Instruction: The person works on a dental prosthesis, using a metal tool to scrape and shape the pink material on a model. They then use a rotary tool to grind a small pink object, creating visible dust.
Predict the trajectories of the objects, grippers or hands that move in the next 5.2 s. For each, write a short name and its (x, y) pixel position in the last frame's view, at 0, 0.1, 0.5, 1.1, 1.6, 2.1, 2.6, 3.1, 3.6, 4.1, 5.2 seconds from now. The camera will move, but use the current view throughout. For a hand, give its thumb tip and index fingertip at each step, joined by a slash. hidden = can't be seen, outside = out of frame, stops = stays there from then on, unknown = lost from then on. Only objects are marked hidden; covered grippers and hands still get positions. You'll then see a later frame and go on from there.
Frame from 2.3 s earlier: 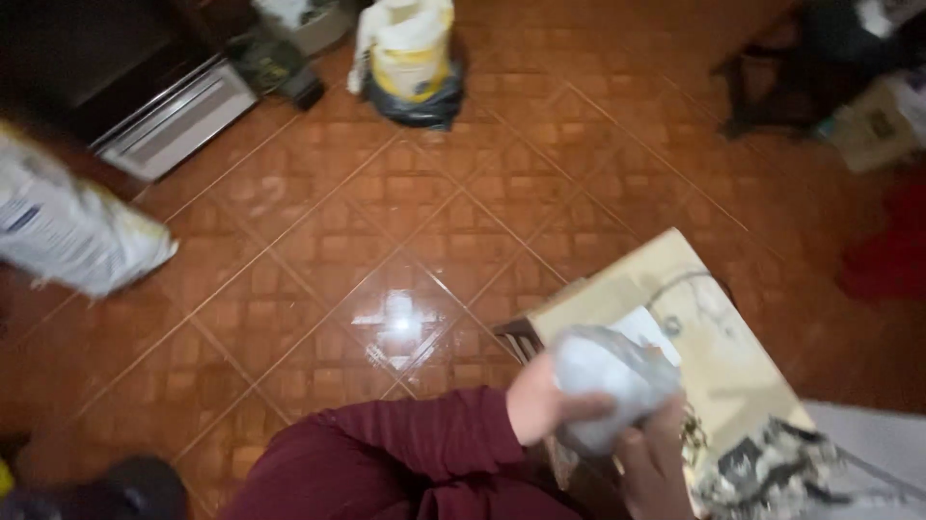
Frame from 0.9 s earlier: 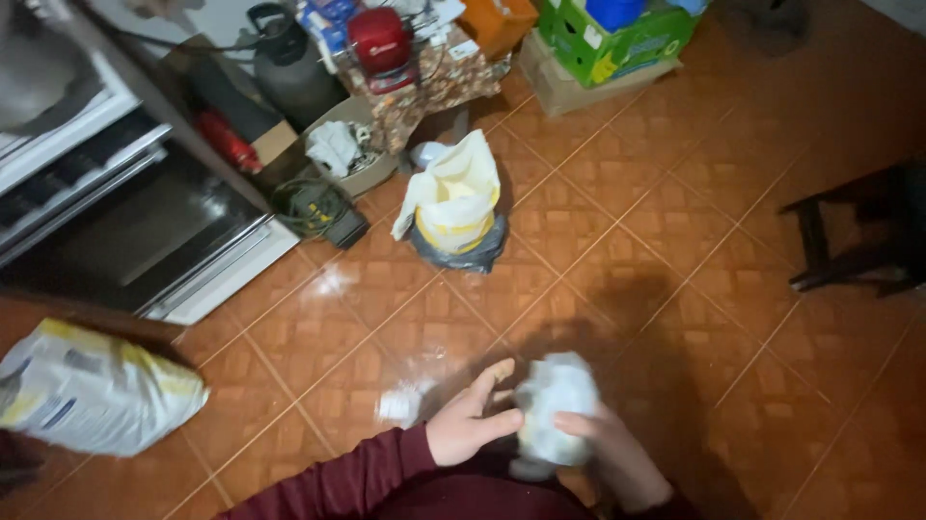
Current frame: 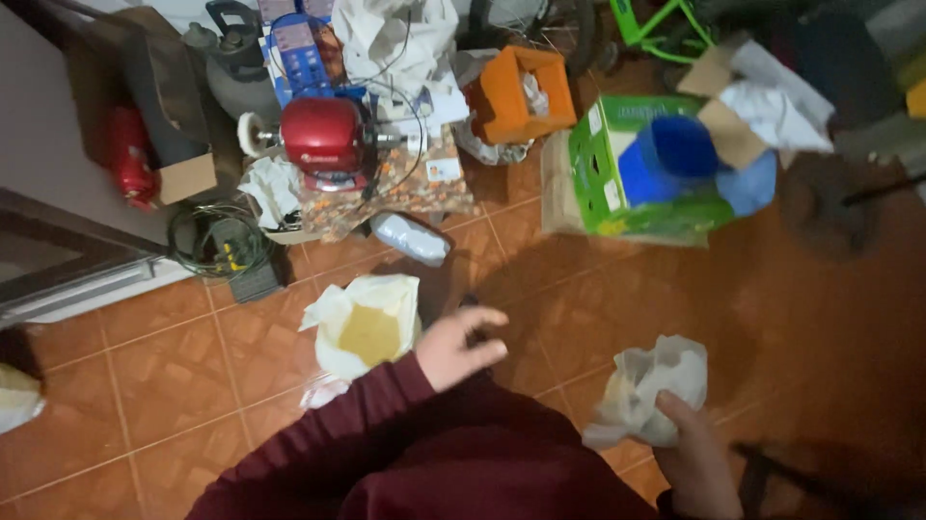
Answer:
small plastic-wrapped bundle: (654, 390) (635, 401) (507, 374) (274, 172) (364, 113) (317, 152) (317, 155) hidden hidden hidden hidden
large white shopping bag: (394, 43) (394, 43) (394, 43) (394, 43) (332, 80) (325, 80) (319, 109) (334, 94) outside (607, 505) hidden
left hand: (497, 351)/(499, 322) (479, 283)/(478, 263) (606, 201)/(616, 194) (410, 265)/(408, 273) (369, 184)/(365, 188) (365, 175)/(362, 182) (378, 164)/(373, 167) (374, 165)/(363, 167) (433, 68)/(422, 50) (579, 273)/(601, 282) outside
right hand: (661, 395)/(651, 369) (644, 396)/(641, 378) (527, 370)/(538, 374) (292, 173)/(264, 197) (371, 111)/(356, 121) (331, 150)/(303, 150) (304, 152)/(290, 142) (377, 108)/(340, 77) (492, 2)/outside (620, 342)/(640, 343) outside

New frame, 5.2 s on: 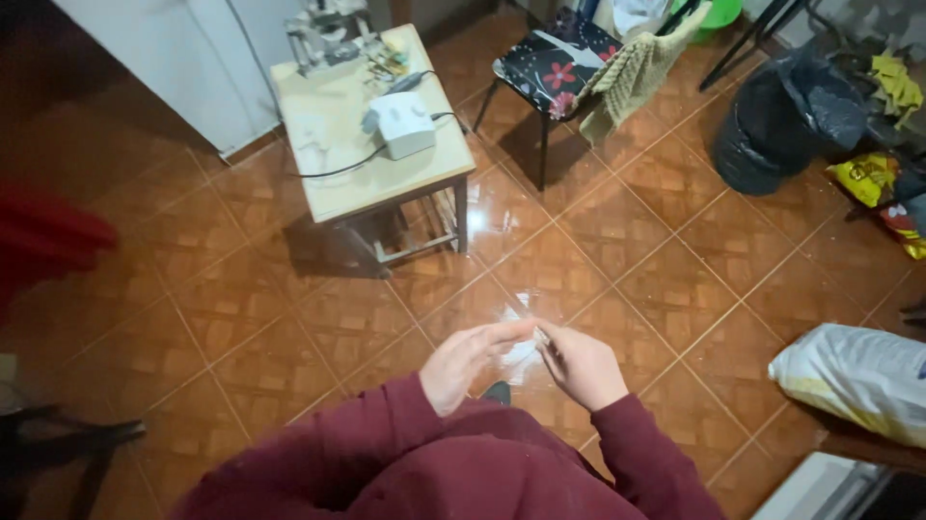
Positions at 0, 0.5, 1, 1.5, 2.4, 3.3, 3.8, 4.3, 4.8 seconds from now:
left hand: (485, 331)/(524, 327) (531, 139)/(542, 138) outside outside outside outside outside outside outside
right hand: (538, 350)/(539, 325) (645, 132)/(634, 105) outside outside outside outside outside outside outside

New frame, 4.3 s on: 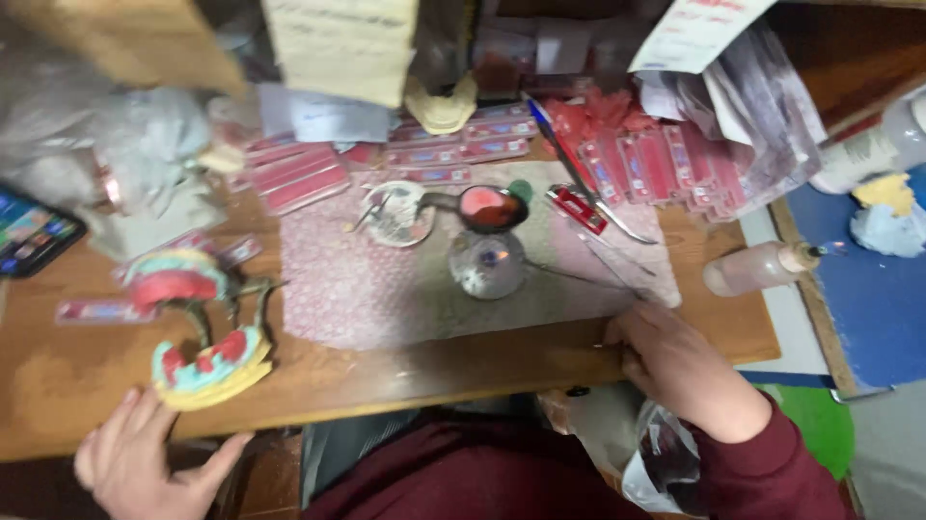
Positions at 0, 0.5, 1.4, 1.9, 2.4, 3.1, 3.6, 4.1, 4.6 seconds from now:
dental articulator with pink wax models: (203, 329) (203, 329) (215, 338) (359, 326) (378, 338) (378, 342) (373, 350) (378, 344) (380, 346)
metal wax carving tool: (579, 277) (579, 277) (612, 272) (545, 264) (554, 271) (558, 274) (554, 280) (464, 382) (454, 381)
flat metal scalpel: (613, 345) (616, 324) (622, 276) stops
left hand: (236, 429)/(160, 396) (120, 377)/(32, 328) (173, 283)/(166, 246) (348, 263)/(347, 245) (392, 309)/(379, 263) (398, 338)/(378, 255) (397, 325)/(387, 270) (394, 318)/(392, 270) (399, 315)/(393, 271)
right hand: (630, 363)/(611, 334) (653, 256)/(648, 254) (608, 296)/(609, 276) (550, 255)/(538, 251) (564, 265)/(549, 255) (564, 273)/(543, 268) (558, 275)/(527, 256) (410, 344)/(437, 349) (402, 347)/(406, 361)

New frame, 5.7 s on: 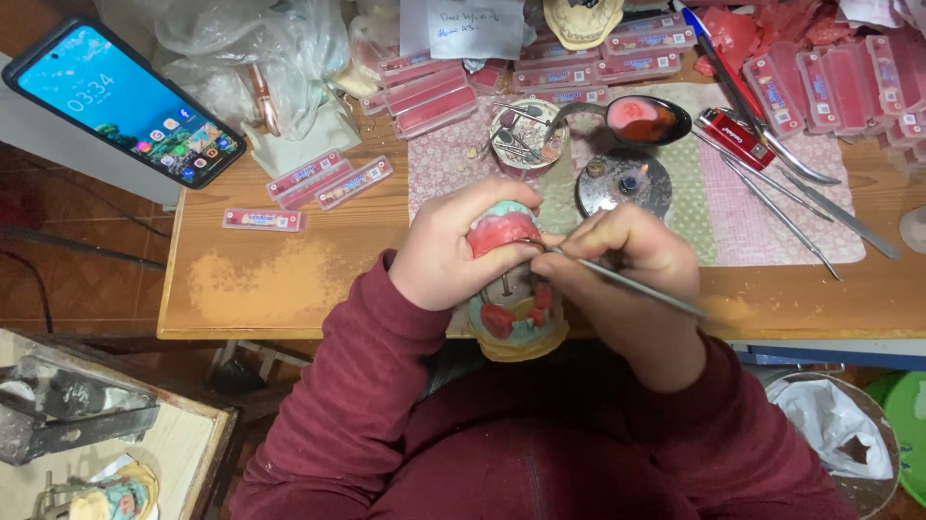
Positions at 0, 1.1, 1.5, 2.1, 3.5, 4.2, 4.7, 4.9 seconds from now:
metal wax carving tool: (615, 277) (720, 229) (703, 229) (594, 318) (596, 312) (585, 319) stops
right hand: (542, 268)/(570, 262) (683, 193)/(703, 199) (666, 200)/(680, 199) (541, 282)/(577, 290) (544, 269)/(574, 284) (534, 272)/(562, 287) (526, 274)/(553, 286) (530, 271)/(548, 286)

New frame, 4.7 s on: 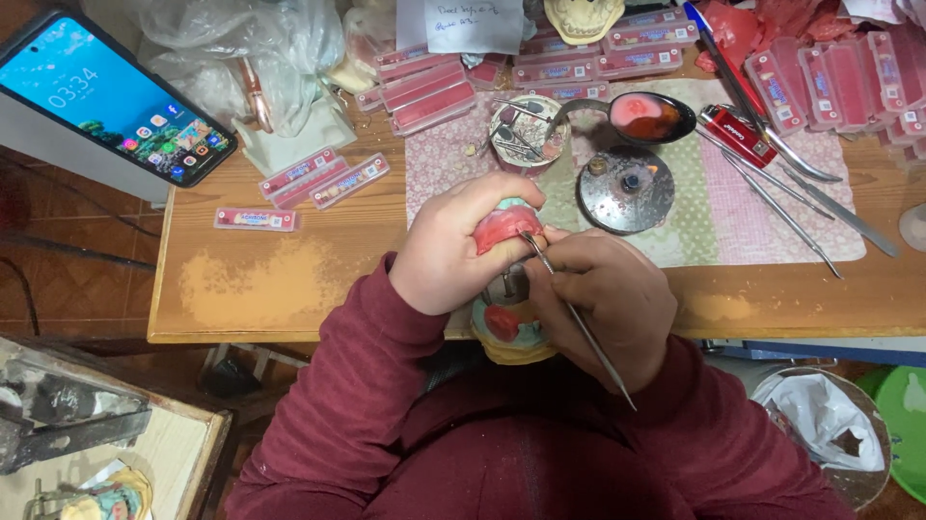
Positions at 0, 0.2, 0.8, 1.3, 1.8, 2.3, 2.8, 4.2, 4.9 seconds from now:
metal wax carving tool: (579, 318) (584, 319) (611, 296) (587, 311) (578, 318) (571, 325) (588, 319) (557, 255) (745, 143)
right hand: (523, 271)/(551, 283) (527, 268)/(546, 283) (554, 252)/(591, 269) (533, 254)/(561, 276) (522, 259)/(559, 274) (520, 265)/(550, 280) (527, 252)/(562, 275) (527, 212)/(554, 192) (697, 80)/(750, 104)

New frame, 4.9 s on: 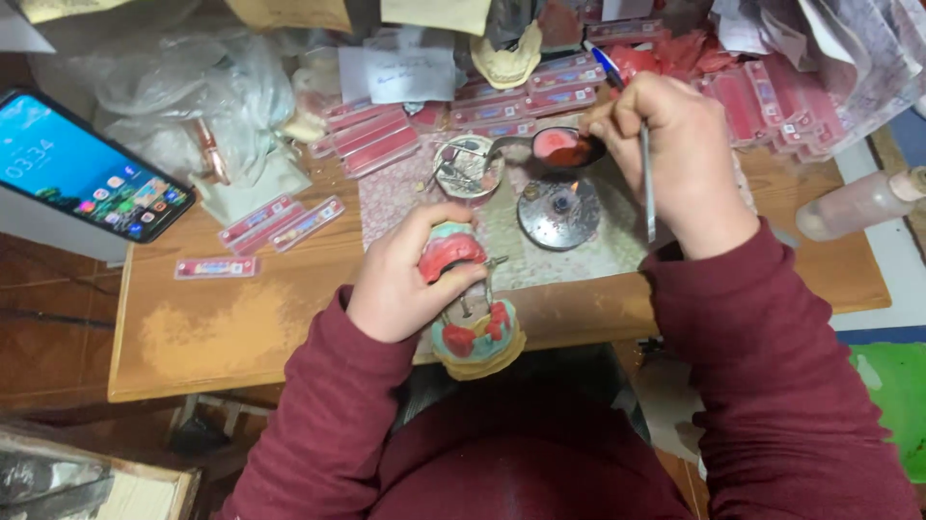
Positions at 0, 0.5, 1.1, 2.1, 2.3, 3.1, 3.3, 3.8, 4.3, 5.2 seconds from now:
dental articulator with pink wax models: (466, 296) (470, 299) (463, 284) (281, 286) (284, 313) (465, 281) (459, 273) (468, 269) (483, 295) (481, 292)
metal wax carving tool: (647, 170) (767, 165) (745, 212) (648, 230) stops
left hand: (483, 273)/(463, 220) (481, 274)/(462, 214) (474, 267)/(467, 211) (226, 233)/(232, 215) (224, 263)/(230, 252) (458, 225)/(454, 202) (460, 225)/(452, 192) (451, 237)/(463, 192) (477, 298)/(498, 243) (471, 289)/(489, 239)
right hand: (602, 121)/(645, 139) (731, 115)/(710, 141) (815, 266)/(721, 181) (442, 427)/(409, 367) (410, 397)/(382, 329) (619, 346)/(648, 306) (498, 375)/(516, 270) (497, 356)/(522, 232) (497, 360)/(509, 251) (497, 342)/(518, 287)

